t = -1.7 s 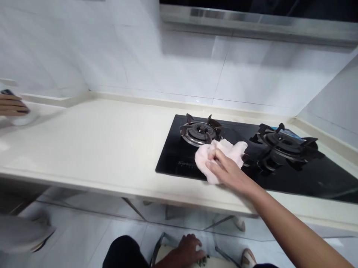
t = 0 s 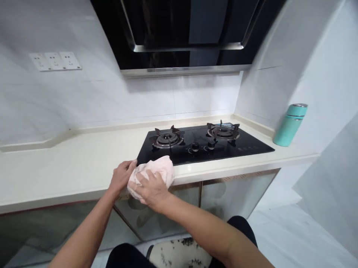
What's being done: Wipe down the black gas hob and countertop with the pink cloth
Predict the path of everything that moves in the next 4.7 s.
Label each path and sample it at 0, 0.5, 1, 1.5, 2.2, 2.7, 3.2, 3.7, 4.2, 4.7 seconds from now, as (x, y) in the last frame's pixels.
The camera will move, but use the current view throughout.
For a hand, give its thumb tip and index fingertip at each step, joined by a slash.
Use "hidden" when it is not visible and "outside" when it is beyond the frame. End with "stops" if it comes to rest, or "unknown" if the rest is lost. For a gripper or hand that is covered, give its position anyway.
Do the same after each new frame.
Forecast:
pink cloth: (153, 174) (224, 166) (279, 163) (167, 178) (239, 170) (223, 172) (152, 177) (157, 190) (159, 191) (148, 207)
left hand: (137, 162)/(138, 166) (139, 163)/(138, 165) (141, 162)/(138, 163) (142, 164)/(139, 163) (143, 165)/(142, 166) (143, 163)/(144, 165) (128, 188)/(127, 178) (160, 193)/(143, 185) (155, 204)/(158, 209) (144, 216)/(156, 200)
right hand: (138, 198)/(128, 185) (221, 182)/(216, 170) (275, 167)/(267, 154) (157, 189)/(151, 174) (234, 174)/(228, 163) (220, 180)/(209, 167) (135, 192)/(134, 184) (154, 179)/(149, 177) (152, 186)/(151, 178) (154, 207)/(147, 203)

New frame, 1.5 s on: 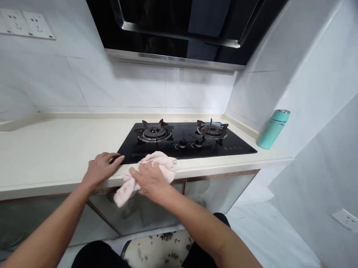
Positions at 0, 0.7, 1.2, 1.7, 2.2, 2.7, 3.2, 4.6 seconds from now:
pink cloth: (148, 174) (222, 169) (207, 171) (131, 172) (136, 186) (139, 187) (123, 205) (51, 192)
left hand: (122, 158)/(120, 157) (123, 159)/(122, 160) (122, 157)/(124, 159) (99, 184)/(99, 173) (139, 189)/(120, 181) (133, 201)/(137, 206) (117, 215)/(135, 197) (50, 205)/(47, 179)
right hand: (136, 186)/(131, 169) (217, 173)/(212, 162) (203, 178)/(194, 164) (110, 188)/(110, 179) (133, 175)/(128, 173) (130, 182)/(130, 173) (129, 205)/(122, 201) (174, 166)/(175, 158)

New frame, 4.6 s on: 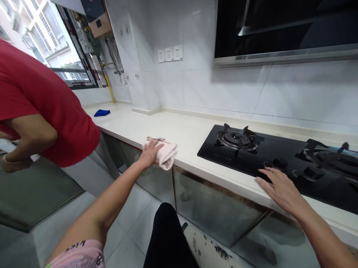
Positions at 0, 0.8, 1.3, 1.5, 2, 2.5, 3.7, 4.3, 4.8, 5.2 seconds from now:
pink cloth: (162, 153) (242, 187) (187, 163) (164, 152) (179, 158) (217, 177) (232, 180) (231, 164) (239, 161) (203, 150)
left hand: (160, 160)/(162, 144) (245, 198)/(242, 180) (189, 167)/(189, 161) (160, 159)/(163, 149) (179, 169)/(179, 154) (219, 189)/(218, 173) (236, 193)/(238, 176) (244, 157)/(247, 140) (200, 151)/(198, 147) (193, 140)/(196, 143)
right hand: (258, 180)/(258, 172) (261, 179)/(259, 172) (261, 179)/(258, 172) (259, 179)/(257, 171) (256, 179)/(256, 170) (260, 179)/(256, 171) (265, 173)/(257, 169) (242, 158)/(240, 147) (236, 155)/(243, 152) (193, 145)/(202, 142)

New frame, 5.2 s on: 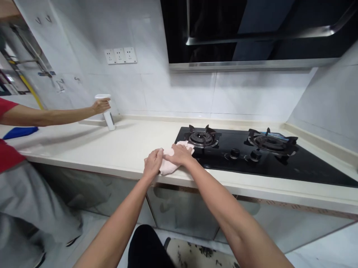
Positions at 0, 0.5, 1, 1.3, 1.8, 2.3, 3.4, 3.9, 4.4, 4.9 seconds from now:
pink cloth: (173, 158) (211, 160) (208, 161) (216, 172) (308, 176) (190, 177) outside (256, 188) (341, 167) (319, 166)
left hand: (160, 150)/(165, 152) (167, 153)/(167, 158) stops
right hand: (161, 155)/(171, 150) (208, 156)/(211, 153) (196, 161)/(204, 154) (211, 172)/(213, 165) (298, 168)/(309, 169) (178, 184)/(183, 169) outside (255, 198)/(254, 176) (340, 166)/outside (305, 153)/(314, 153)

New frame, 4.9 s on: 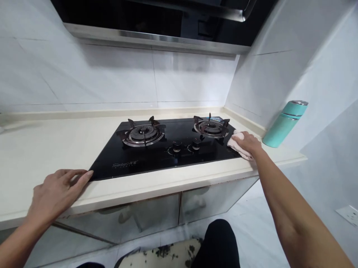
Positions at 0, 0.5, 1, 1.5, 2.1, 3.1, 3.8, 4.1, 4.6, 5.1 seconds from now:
pink cloth: (242, 145) (222, 158) (208, 144) (204, 140) (192, 136) (184, 135) (173, 142) (164, 146) (139, 173) (128, 183)
left hand: (89, 172)/(86, 175) (90, 174)/(87, 176) (88, 176)/(87, 177) (89, 177)/(86, 178) (89, 177)/(88, 180) (90, 178)/(89, 183) (90, 178)/(89, 181) stops
right hand: (233, 136)/(239, 135) (216, 154)/(209, 149) (200, 140)/(194, 138) (195, 138)/(189, 135) (182, 134)/(183, 134) (177, 138)/(172, 134) (164, 142)/(168, 138) (151, 151)/(157, 149) (125, 185)/(133, 180) (116, 186)/(116, 171)

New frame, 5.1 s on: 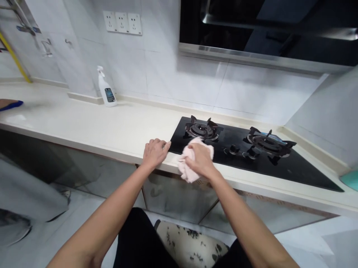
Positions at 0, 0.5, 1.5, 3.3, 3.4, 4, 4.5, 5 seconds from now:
pink cloth: (194, 159) (181, 158) (339, 202) hidden (320, 200) (197, 167) (204, 171) (239, 177)
left hand: (170, 143)/(167, 147) (165, 139)/(162, 145) (170, 142)/(164, 144) (171, 142)/(167, 146) (172, 143)/(167, 146) (188, 158)/(186, 147) (207, 188)/(214, 160) (249, 192)/(255, 178)
right hand: (187, 157)/(187, 147) (173, 174)/(173, 155) (315, 207)/(334, 210) unknown

